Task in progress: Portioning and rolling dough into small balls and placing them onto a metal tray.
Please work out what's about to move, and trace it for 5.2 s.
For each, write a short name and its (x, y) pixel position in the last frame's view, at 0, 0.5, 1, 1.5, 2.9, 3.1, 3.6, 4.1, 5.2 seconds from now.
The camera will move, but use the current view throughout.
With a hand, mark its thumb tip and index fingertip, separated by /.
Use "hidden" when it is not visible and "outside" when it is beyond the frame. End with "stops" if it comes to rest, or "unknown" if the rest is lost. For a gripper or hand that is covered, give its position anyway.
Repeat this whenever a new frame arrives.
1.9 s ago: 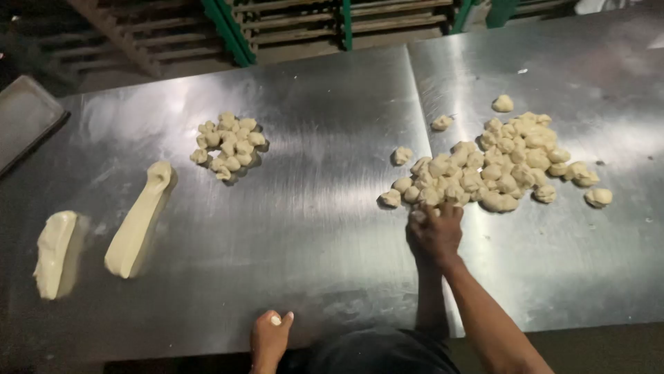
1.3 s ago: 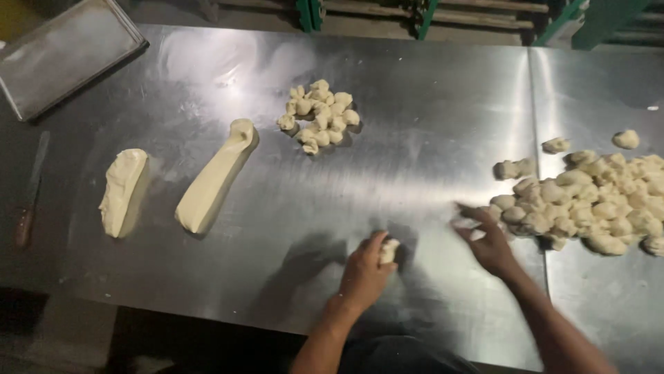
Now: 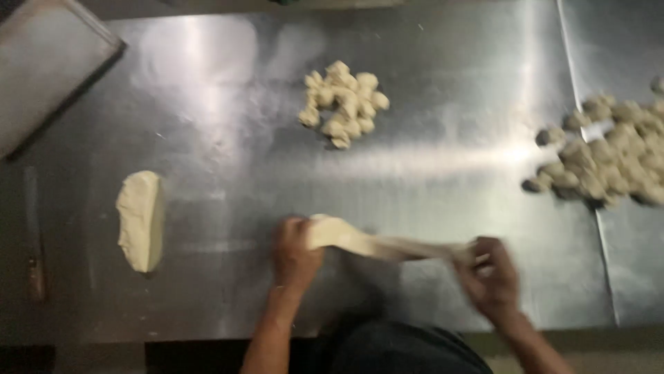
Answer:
long dough strip: (379, 246) (496, 270) (460, 269) (456, 267) (591, 262) (580, 264) (555, 278) (493, 283) (527, 282)
small dough scrap: (481, 263) hidden hidden hidden outside outside hidden hidden hidden
left hand: (316, 238)/(312, 222) (405, 297)/(410, 273) (393, 250)/(364, 222) (386, 311)/(367, 284) outside outside outside outside/(653, 262) outside
right hand: (458, 257)/(472, 246) (478, 283)/(471, 259) (573, 236)/(594, 221) (582, 292)/(599, 284) outside outside outside outside outside

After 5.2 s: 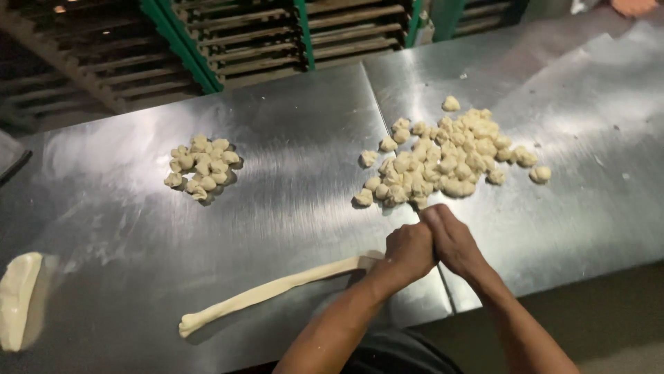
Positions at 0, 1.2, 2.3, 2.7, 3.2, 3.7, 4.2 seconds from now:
long dough strip: (299, 278) (272, 286) (267, 289) (252, 295) (260, 291) (237, 300) (249, 293)
left hand: (441, 241)/(432, 241) (401, 230)/(397, 231) (376, 233)/(375, 236) (336, 232)/(342, 200) (363, 236)/(359, 235) (312, 223)/(313, 209) (352, 239)/(348, 238)
right hand: (429, 215)/(421, 218) (400, 208)/(399, 212) (383, 211)/(387, 221) (348, 235)/(344, 215) (348, 216)/(347, 215) (330, 251)/(335, 243) (340, 215)/(337, 211)

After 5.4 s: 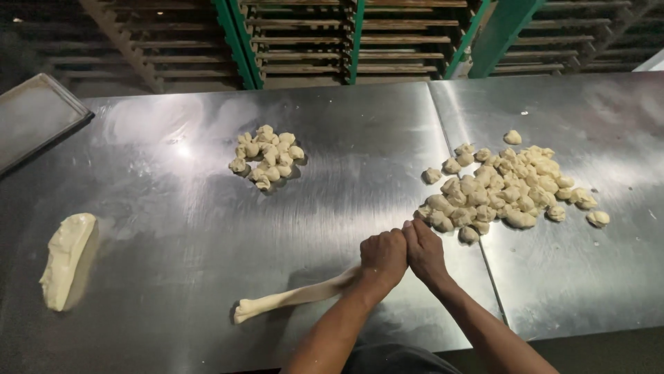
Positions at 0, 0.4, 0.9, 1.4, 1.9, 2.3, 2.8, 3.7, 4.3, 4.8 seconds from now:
long dough strip: (316, 292) (275, 302) (322, 283) (292, 296) (323, 300) (375, 265) (368, 266) (353, 273) (383, 277) (382, 273)
left hand: (401, 245)/(398, 246) (346, 243)/(350, 223) (425, 262)/(414, 264) (349, 236)/(349, 232) (400, 246)/(392, 248) (442, 238)/(438, 240) (438, 233)/(429, 191) (406, 243)/(411, 213) (440, 257)/(437, 259) (429, 283)/(433, 253)
right hand: (405, 223)/(405, 234) (378, 254)/(375, 236) (411, 237)/(405, 227) (393, 301)/(412, 307) (418, 226)/(416, 216) (451, 219)/(449, 235) (449, 241)/(448, 229) (452, 235)/(461, 217) (446, 235)/(445, 245) (451, 250)/(448, 235)

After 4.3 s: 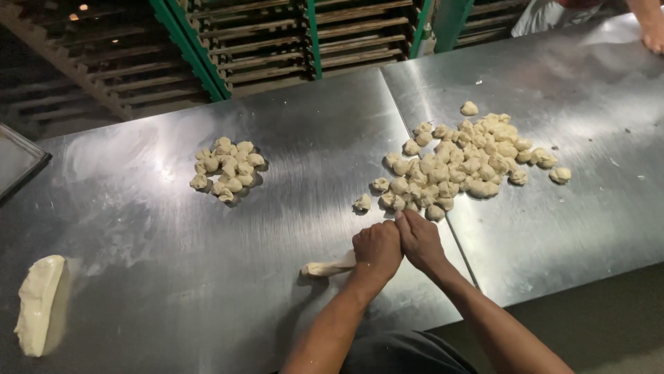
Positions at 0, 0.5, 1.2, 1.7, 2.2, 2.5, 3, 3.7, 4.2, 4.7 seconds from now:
long dough strip: (342, 264) (350, 260) (357, 272) (355, 281) (338, 277) (343, 279) (334, 268) (328, 287) (361, 251) (399, 215)
left hand: (395, 236)/(394, 239) (396, 263)/(397, 233) (350, 279)/(336, 254) (324, 317)/(297, 288) (410, 258)/(401, 254) (412, 244)/(400, 247) (396, 225)/(393, 230) (402, 238)/(392, 240) (356, 227)/(354, 227) (411, 225)/(400, 226)
right hand: (398, 214)/(401, 223) (407, 228)/(403, 213) (366, 267)/(377, 232) (411, 298)/(407, 269) (416, 246)/(411, 232) (415, 225)/(412, 212) (409, 228)/(409, 243) (401, 212)/(399, 208) (382, 271)/(392, 277) (410, 207)/(410, 198)

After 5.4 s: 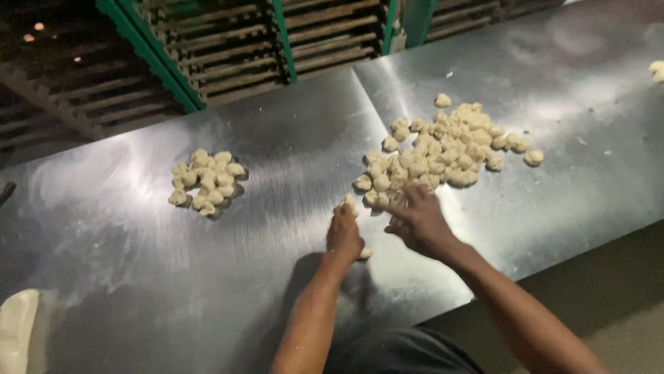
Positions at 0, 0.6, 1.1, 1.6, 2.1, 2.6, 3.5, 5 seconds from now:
long dough strip: (362, 249) (402, 216) (369, 197) (413, 213) hidden hidden (373, 243) (300, 304)
left hand: (355, 236)/(349, 207) (425, 236)/(421, 235) (372, 229)/(376, 200) (438, 231)/(433, 233) (360, 235)/(363, 221) (355, 262)/(351, 267) (369, 255)/(362, 256) (306, 309)/(298, 303)
right hand: (383, 231)/(380, 221) (418, 210)/(414, 211) (388, 217)/(389, 196) (435, 203)/(429, 207) (374, 263)/(372, 247) (351, 237)/(349, 231) (389, 234)/(388, 227) (469, 166)/(470, 152)

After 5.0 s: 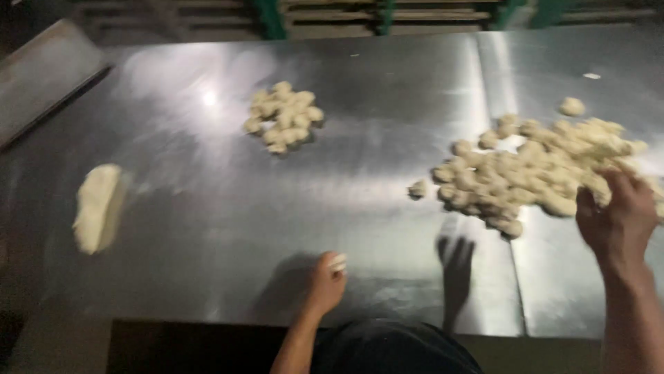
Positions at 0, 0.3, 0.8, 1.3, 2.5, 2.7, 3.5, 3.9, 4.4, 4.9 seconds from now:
short thick dough slab: (99, 208) (99, 208) (89, 198) (70, 128) (391, 276) (387, 274) (434, 291) (426, 263) (413, 258) (415, 254)
left hand: (343, 270)/(337, 261) (353, 277)/(338, 260) (100, 229)/(58, 223) (74, 138)/(61, 120) (379, 289)/(383, 259) (382, 296)/(389, 275) (448, 342)/(415, 300) (391, 206)/(367, 181) (337, 242)/(318, 209) (395, 273)/(391, 251)
right hand: (587, 190)/(599, 175) (357, 251)/(343, 249) (333, 246)/(332, 251) (337, 261)/(334, 265) (460, 313)/(456, 293) (459, 318)/(469, 294) (549, 306)/(544, 282) (554, 312)/(549, 297) (516, 309)/(529, 302) (517, 287)/(516, 306)

